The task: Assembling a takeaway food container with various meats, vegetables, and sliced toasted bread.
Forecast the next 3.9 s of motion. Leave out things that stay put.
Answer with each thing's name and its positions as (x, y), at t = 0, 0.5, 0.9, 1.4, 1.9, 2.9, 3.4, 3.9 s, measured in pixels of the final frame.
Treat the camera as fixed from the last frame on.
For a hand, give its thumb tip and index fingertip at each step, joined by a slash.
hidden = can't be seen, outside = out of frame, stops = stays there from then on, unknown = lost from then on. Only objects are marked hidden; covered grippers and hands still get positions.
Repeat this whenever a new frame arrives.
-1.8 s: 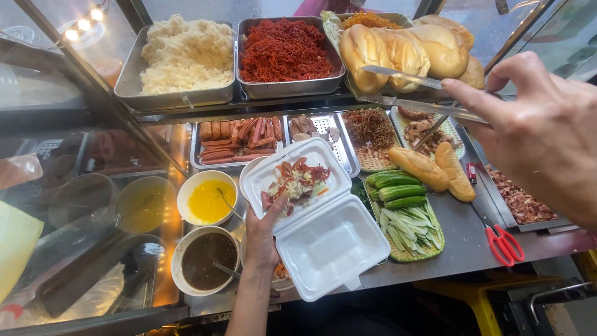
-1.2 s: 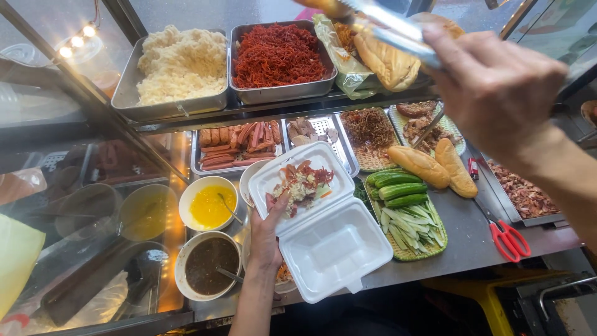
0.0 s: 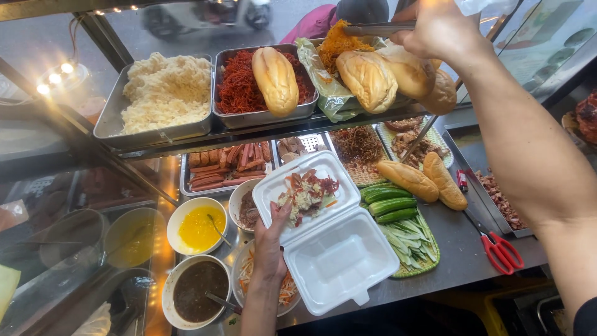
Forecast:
white foam takeaway box: (325, 229) (328, 230) (328, 228) (337, 224) (332, 220) (341, 232) (333, 226) (323, 234)
metal tongs: (382, 30) (385, 33) (382, 24) (372, 33) (401, 51) (412, 204) (371, 52) hidden
pinch of orange shredded meat: (338, 37) (340, 40) (333, 28) (333, 43) (331, 85) (326, 199) (313, 195) (306, 205)
left hand: (288, 206)/(288, 192) (289, 207)/(289, 192) (291, 203)/(292, 190) (302, 199)/(301, 184) (289, 195)/(296, 185) (311, 218)/(306, 208) (304, 210)/(298, 203) (299, 221)/(293, 209)
right hand: (394, 41)/(402, 20) (397, 48)/(406, 27) (393, 42)/(406, 21) (383, 44)/(396, 25) (411, 61)/(419, 64) (437, 229)/(428, 202) (387, 68)/(384, 45) (423, 109)/(420, 87)

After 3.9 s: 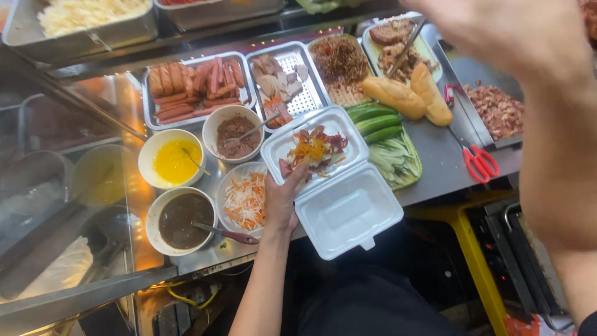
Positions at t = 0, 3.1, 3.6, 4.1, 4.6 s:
white foam takeaway box: (331, 180) hidden (451, 210) stops
pinch of orange shredded meat: (312, 149) hidden hidden (446, 188) (446, 188)
clear jar of fried shallots: hidden (28, 252) (129, 313) (329, 247) (387, 194)
left hand: (306, 165)/(298, 153) (51, 258)/outside (151, 335)/outside (344, 274)/(301, 258) (395, 233)/(374, 187)
right hand: (475, 31)/(476, 0) (339, 176)/(331, 154) outside (332, 266)/(318, 249) (433, 172)/(423, 159)

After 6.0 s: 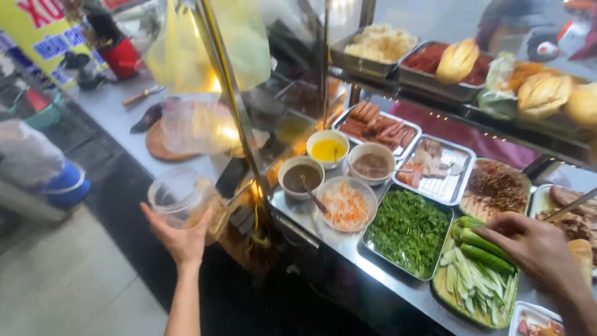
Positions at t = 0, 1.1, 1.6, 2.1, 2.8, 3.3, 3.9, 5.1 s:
clear jar of fried shallots: (187, 203) (148, 166) stops
clear jar of orange topping: hidden hidden hidden (317, 236) outside (347, 330) (341, 309) (367, 274)
pink jar lid: hidden hidden hidden (373, 216) outside (351, 274) (347, 260) (378, 240)
small white plastic spoon: hidden hidden hidden hidden outside (316, 312) (341, 290) (380, 288)
left hand: (210, 210)/(141, 205) (207, 160)/(217, 162) (312, 155)/(285, 108) (288, 281)/(267, 217) (322, 329)/(360, 332) (305, 300)/(327, 295) (307, 270)/(323, 272) (338, 243)/(356, 250)
right hand: (479, 232)/(490, 228) outside unknown

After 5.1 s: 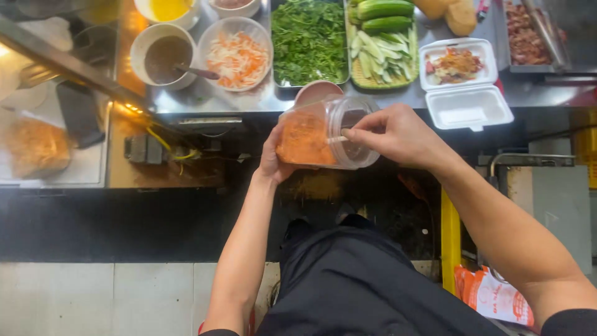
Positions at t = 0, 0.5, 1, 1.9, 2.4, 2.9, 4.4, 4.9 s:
clear jar of orange topping: (326, 133) (408, 92) (440, 80) (455, 81) (484, 91) (415, 100) hidden hidden
pink jar lid: (319, 93) (385, 64) (406, 58) (419, 60) (507, 66) (477, 57) hidden hidden
small white plastic spoon: (338, 139) (456, 80) (511, 38) (540, 27) (476, 100) hidden hidden hidden
left hand: (281, 123)/(306, 118) (364, 100)/(381, 90) (402, 92)/(403, 84) (414, 90)/(417, 85) (407, 105)/(466, 95) (352, 109)/(403, 90) (207, 43)/(219, 23) (386, 29)/outside
right hand: (353, 135)/(353, 137) (481, 71)/(475, 78) (525, 37)/(524, 40) (580, 26)/(567, 39) (561, 21)/(496, 16) (486, 113)/(447, 19) unknown

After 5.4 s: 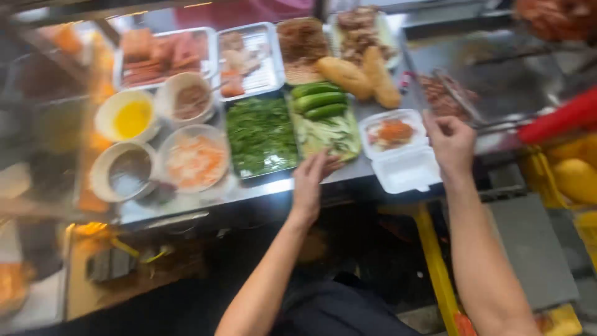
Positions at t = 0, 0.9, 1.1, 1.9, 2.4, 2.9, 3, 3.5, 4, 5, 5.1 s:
metal tongs: (457, 96) (443, 77) (461, 84) outside (476, 291) (485, 272) (485, 278) outside (531, 196) (380, 138) (381, 137)
metal sandwich press lid: (527, 247) (527, 247) (527, 247) (540, 290) outside outside outside (542, 276) (570, 214) stops
toasted ridged flat bread: hidden hidden hidden hidden (567, 278) (566, 273) (568, 279) (514, 328) outside (430, 76) (432, 72)
red-handled scissors: (461, 118) (461, 118) (461, 118) (461, 118) (461, 118) (461, 118) (461, 118) (461, 118) (461, 118) (455, 138) (457, 140)
left hand: (324, 155)/(334, 150) (367, 152)/(362, 151) (375, 150)/(368, 144) (456, 269)/(464, 266) outside outside outside (455, 256)/(459, 256) (541, 226)/(536, 233) (386, 150)/(388, 156) (387, 149)/(390, 153)
right hand: (427, 118)/(428, 126) (448, 96)/(462, 88) (469, 105)/(483, 100) outside (481, 303)/(472, 297) (485, 281)/(482, 277) (484, 292)/(482, 288) outside (539, 239)/(543, 233) (453, 155)/(457, 132) (464, 157)/(463, 129)

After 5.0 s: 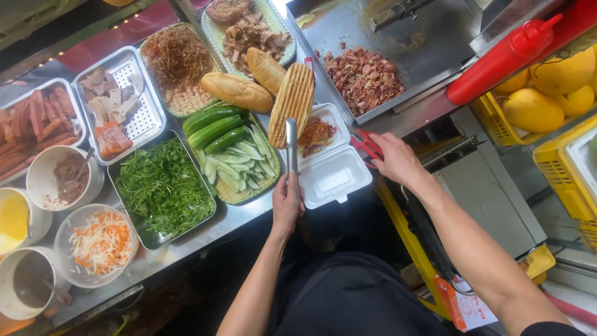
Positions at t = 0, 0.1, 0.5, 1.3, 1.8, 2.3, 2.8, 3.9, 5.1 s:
metal tongs: (292, 159) (293, 157) (283, 174) (243, 168) (254, 135) (282, 117) (288, 123) (174, 238) (166, 228)
toasted ridged flat bread: (292, 105) (292, 101) (281, 107) (295, 126) (299, 110) (313, 125) (328, 134) (173, 231) (164, 217)
red-handled scissors: (364, 146) (365, 147) (403, 154) (410, 116) (394, 137) (364, 162) (362, 161) (297, 72) (314, 92)
bread roll: (266, 70) (266, 70) (266, 70) (266, 70) (266, 70) (266, 70) (266, 70) (282, 74) (142, 148)
left hand: (293, 176)/(302, 178) (295, 174)/(304, 175) (286, 184)/(295, 181) (224, 184)/(226, 198) (248, 152)/(259, 157) (267, 138)/(278, 145) (276, 139)/(283, 154) (175, 252)/(196, 264) (169, 245)/(185, 249)
right hand: (370, 161)/(369, 136) (381, 161)/(374, 132) (407, 173)/(403, 156) (417, 132)/(391, 120) (403, 148)/(382, 148) (374, 173)/(355, 166) (363, 164)/(376, 173) (283, 90)/(292, 69) (298, 106)/(302, 89)

